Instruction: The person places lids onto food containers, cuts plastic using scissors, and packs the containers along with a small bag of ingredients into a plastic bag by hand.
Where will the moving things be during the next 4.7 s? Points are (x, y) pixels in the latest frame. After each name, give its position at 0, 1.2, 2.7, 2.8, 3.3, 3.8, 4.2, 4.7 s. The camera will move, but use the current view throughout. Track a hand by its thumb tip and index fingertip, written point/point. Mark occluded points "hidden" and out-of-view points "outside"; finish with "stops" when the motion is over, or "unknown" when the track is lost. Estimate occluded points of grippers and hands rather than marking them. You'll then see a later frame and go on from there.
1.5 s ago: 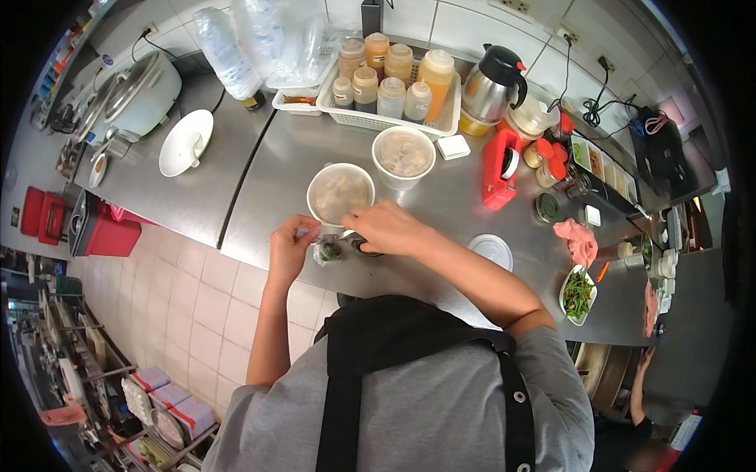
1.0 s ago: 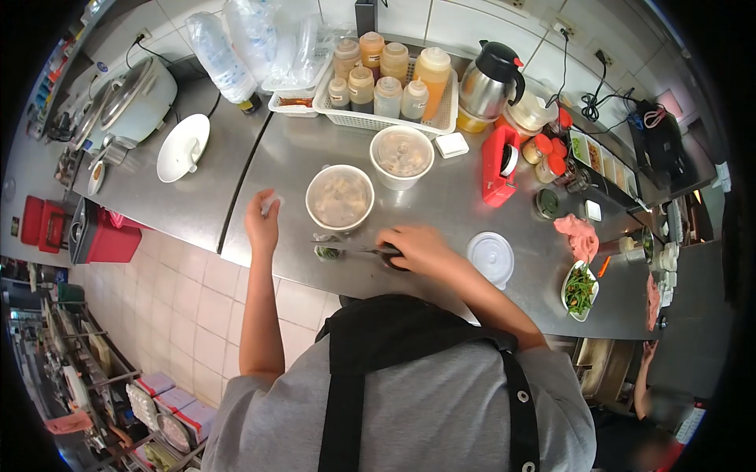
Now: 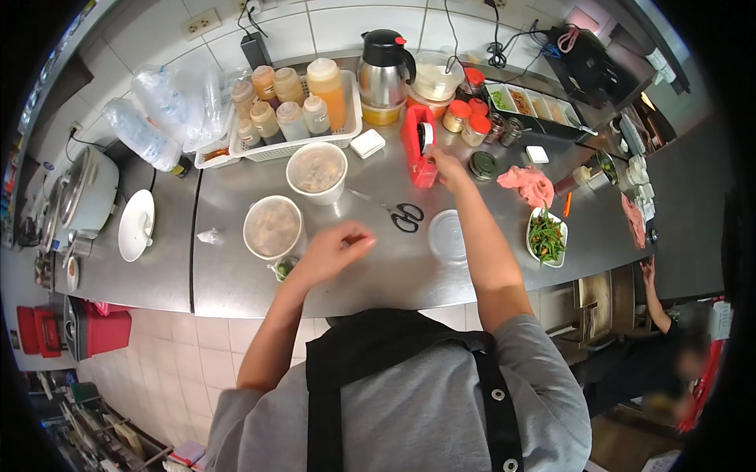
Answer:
white lidded food container: (273, 228) (273, 228) (302, 226) (302, 226) (322, 256) (317, 265) (295, 249) (274, 231)
white lidded food container: (317, 171) (317, 171) (317, 171) (317, 171) (317, 171) (317, 171) (320, 170) (315, 156)
small clear bag of green citrus: (283, 269) hidden (311, 269) (311, 268) (307, 295) (287, 290) (302, 290) (304, 255)
left hand: (370, 244)/(366, 242) (303, 138)/(302, 135) (276, 205)/(283, 198) (279, 206)/(288, 199) (319, 225)/(331, 222) (336, 238)/(325, 198) (281, 220)/(278, 221) (239, 226)/(239, 217)
right hand: (429, 145)/(425, 157) (451, 334)/(453, 335) (402, 295)/(419, 292) (406, 280)/(423, 277) (356, 238)/(364, 225) (342, 243)/(334, 226) (346, 185)/(355, 172) (342, 155)/(341, 160)

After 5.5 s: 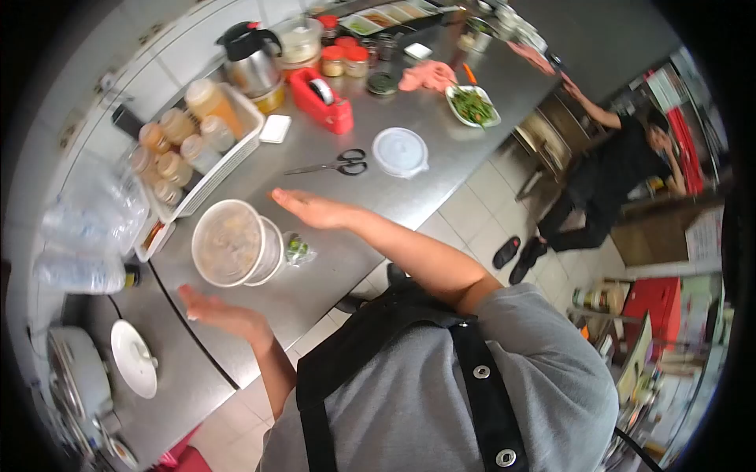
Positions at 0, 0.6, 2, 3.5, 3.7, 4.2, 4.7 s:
red carrier bag: hidden hidden hidden (698, 187) (699, 186) (707, 214) (685, 284)
left hand: (190, 314)/(184, 291) (493, 303)/(498, 288) (605, 274)/(603, 273) (700, 186)/(699, 185) (702, 182)/(701, 182) (704, 227)/(704, 226) (679, 282)/(680, 283)
right hand: (279, 194)/(276, 196) (471, 305)/(469, 305) (562, 356)/(558, 356) (659, 269)/(656, 268) (669, 256)/(666, 254) (702, 220)/(706, 218) (689, 285)/(687, 284)

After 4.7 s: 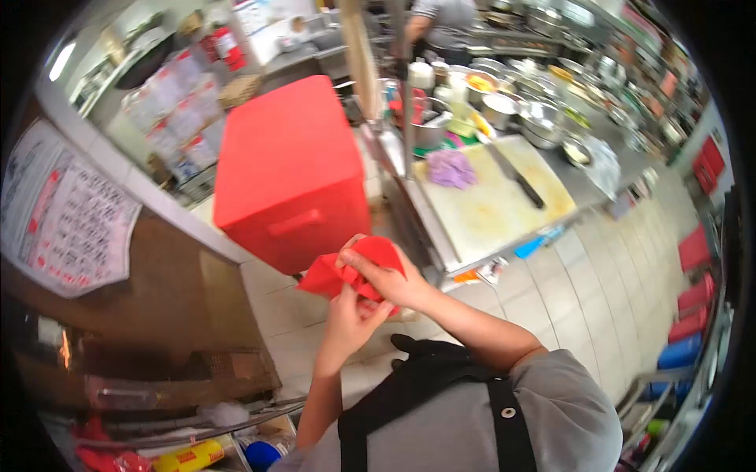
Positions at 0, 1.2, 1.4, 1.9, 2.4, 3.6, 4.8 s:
red carrier bag: (354, 269) (654, 298) (657, 316) (681, 362) (679, 420) hidden hidden
left hand: (388, 303)/(370, 289) (660, 298)/(654, 295) (664, 335)/(662, 326) (684, 361)/(681, 360) unknown
right hand: (349, 252)/(346, 263) (661, 317)/(657, 319) (659, 338)/(656, 338) (684, 359)/(681, 361) unknown

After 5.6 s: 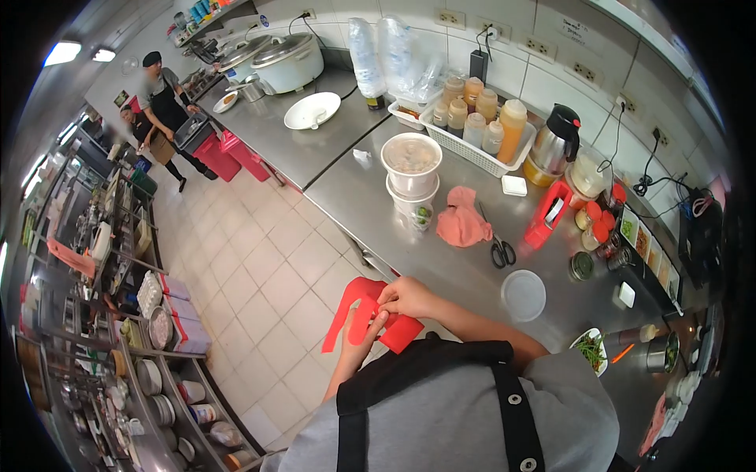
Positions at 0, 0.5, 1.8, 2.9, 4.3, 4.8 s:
white lidded food container: (412, 201) (412, 201) (412, 201) (410, 177) (419, 253) (419, 253)
white lidded food container: (411, 160) (411, 160) (411, 160) (411, 134) (415, 221) (415, 221)
small clear bag of green citrus: (423, 215) (423, 215) (423, 215) (422, 195) (451, 244) hidden
red carrier bag: (372, 312) (362, 291) (425, 264) (438, 265) (429, 254) (434, 261)
left hand: (383, 311)/(374, 309) (353, 323)/(353, 321) (341, 288)/(346, 263) (398, 293)/(387, 266) (379, 236)/(376, 225) (389, 228)/(382, 217)
right hand: (381, 310)/(381, 304) (391, 271)/(390, 270) (502, 242)/(493, 235) (431, 156)/(428, 160) (463, 226)/(469, 203) (445, 196)/(439, 189)

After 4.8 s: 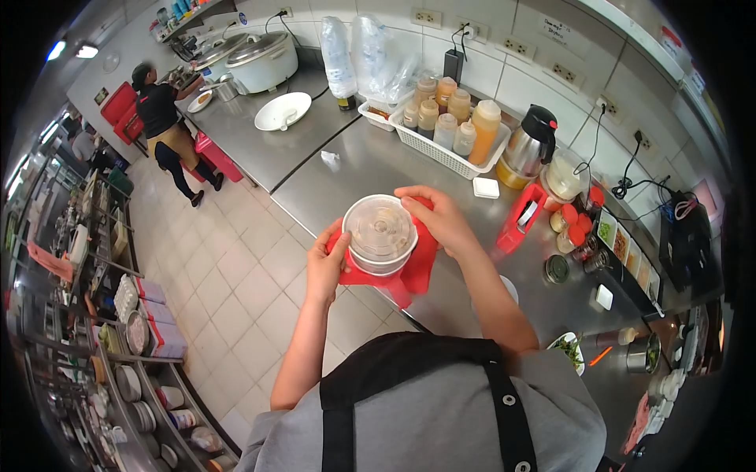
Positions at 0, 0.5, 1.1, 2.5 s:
white lidded food container: (382, 267) (394, 279) hidden hidden
red carrier bag: (396, 269) (391, 249) (458, 306) (644, 439)
left hand: (348, 235)/(343, 223) (350, 212)/(340, 188) (331, 249)/(345, 250) (661, 393)/(657, 392)
right hand: (406, 202)/(400, 195) (404, 183)/(399, 165) (463, 286)/(468, 243) (662, 437)/(664, 428)

